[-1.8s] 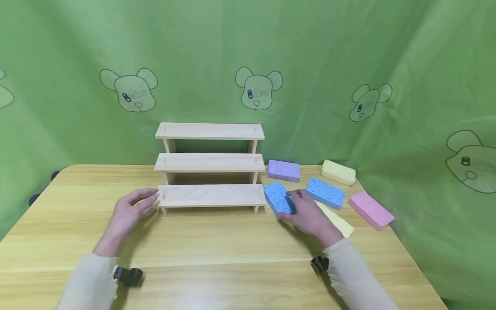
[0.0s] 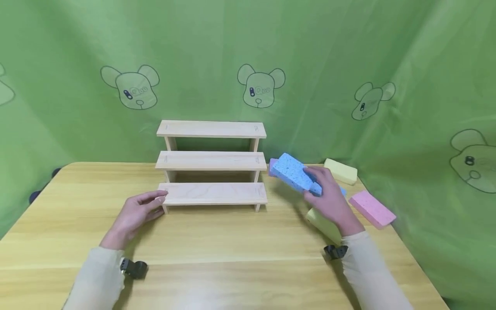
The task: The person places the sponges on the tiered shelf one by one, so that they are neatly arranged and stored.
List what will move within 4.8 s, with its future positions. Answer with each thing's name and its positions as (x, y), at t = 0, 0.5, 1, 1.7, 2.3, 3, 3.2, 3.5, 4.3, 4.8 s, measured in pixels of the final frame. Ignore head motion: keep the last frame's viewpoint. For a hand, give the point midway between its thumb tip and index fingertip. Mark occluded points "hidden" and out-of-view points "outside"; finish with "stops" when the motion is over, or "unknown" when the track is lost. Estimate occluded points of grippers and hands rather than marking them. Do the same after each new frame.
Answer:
blue sponge: (292, 173) (289, 165) (278, 154) (261, 146) (247, 140) (228, 134) (225, 131) (217, 129) (205, 124) (201, 124)
right hand: (315, 180) (313, 170) (304, 159) (288, 148) (273, 141) (255, 134) (252, 131) (244, 129) (231, 124) (228, 125)

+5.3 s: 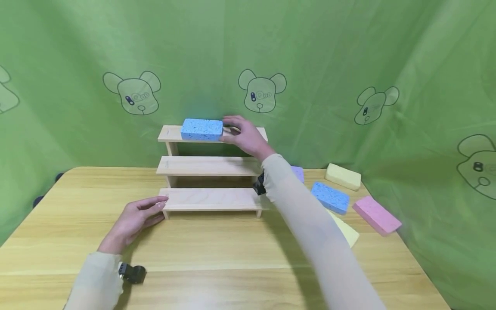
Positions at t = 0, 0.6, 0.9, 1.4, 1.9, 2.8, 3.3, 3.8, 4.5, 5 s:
right hand: (233, 130) (250, 138) (257, 145) (280, 155) (304, 172) (331, 202) (340, 215) (348, 225) (349, 233) (354, 232)

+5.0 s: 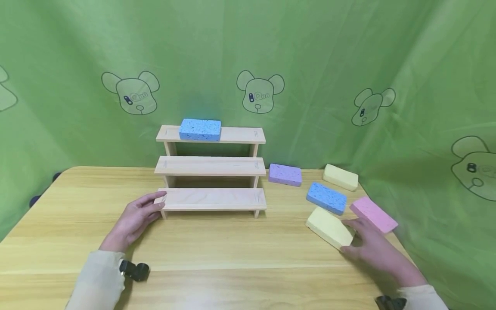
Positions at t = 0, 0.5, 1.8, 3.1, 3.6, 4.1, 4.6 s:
yellow sponge: (330, 228) (324, 219) (293, 187) (263, 153) (258, 147) (252, 136) (249, 133)
right hand: (351, 232) (347, 223) (319, 190) (290, 154) (285, 148) (278, 136) (275, 132)

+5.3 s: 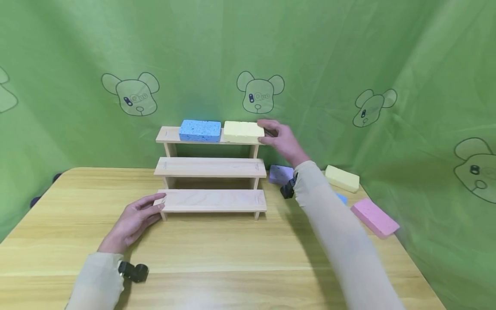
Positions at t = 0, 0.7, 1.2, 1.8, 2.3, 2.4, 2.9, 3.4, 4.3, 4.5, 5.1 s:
blue sponge: (342, 199) (342, 199) (342, 199) (342, 199) (342, 199) (342, 199) (342, 199) (342, 199) (326, 201) stops
right hand: (270, 131) (283, 131) (296, 144) (312, 164) (329, 180) (332, 183) (342, 195) (346, 201) stops

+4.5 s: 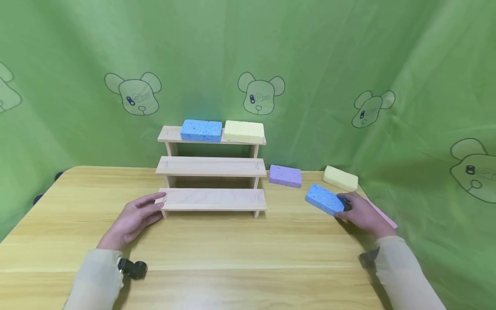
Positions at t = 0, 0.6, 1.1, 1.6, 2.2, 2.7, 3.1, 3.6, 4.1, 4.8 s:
blue sponge: (325, 199) (327, 200) (326, 198) (322, 195) (314, 190) (307, 186) (300, 183) (291, 179) (280, 176) (264, 173)
right hand: (347, 203) (348, 202) (348, 200) (345, 198) (336, 193) (330, 189) (325, 185) (316, 182) (305, 178) (290, 174)

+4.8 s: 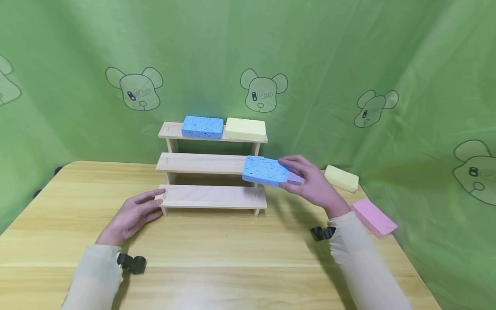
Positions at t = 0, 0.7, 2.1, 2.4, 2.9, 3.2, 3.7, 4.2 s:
blue sponge: (265, 171) (247, 170) (212, 163) (204, 162) (199, 160) stops
right hand: (291, 173) (273, 170) (239, 163) (231, 161) (225, 159) (224, 159) (235, 160) (253, 162)

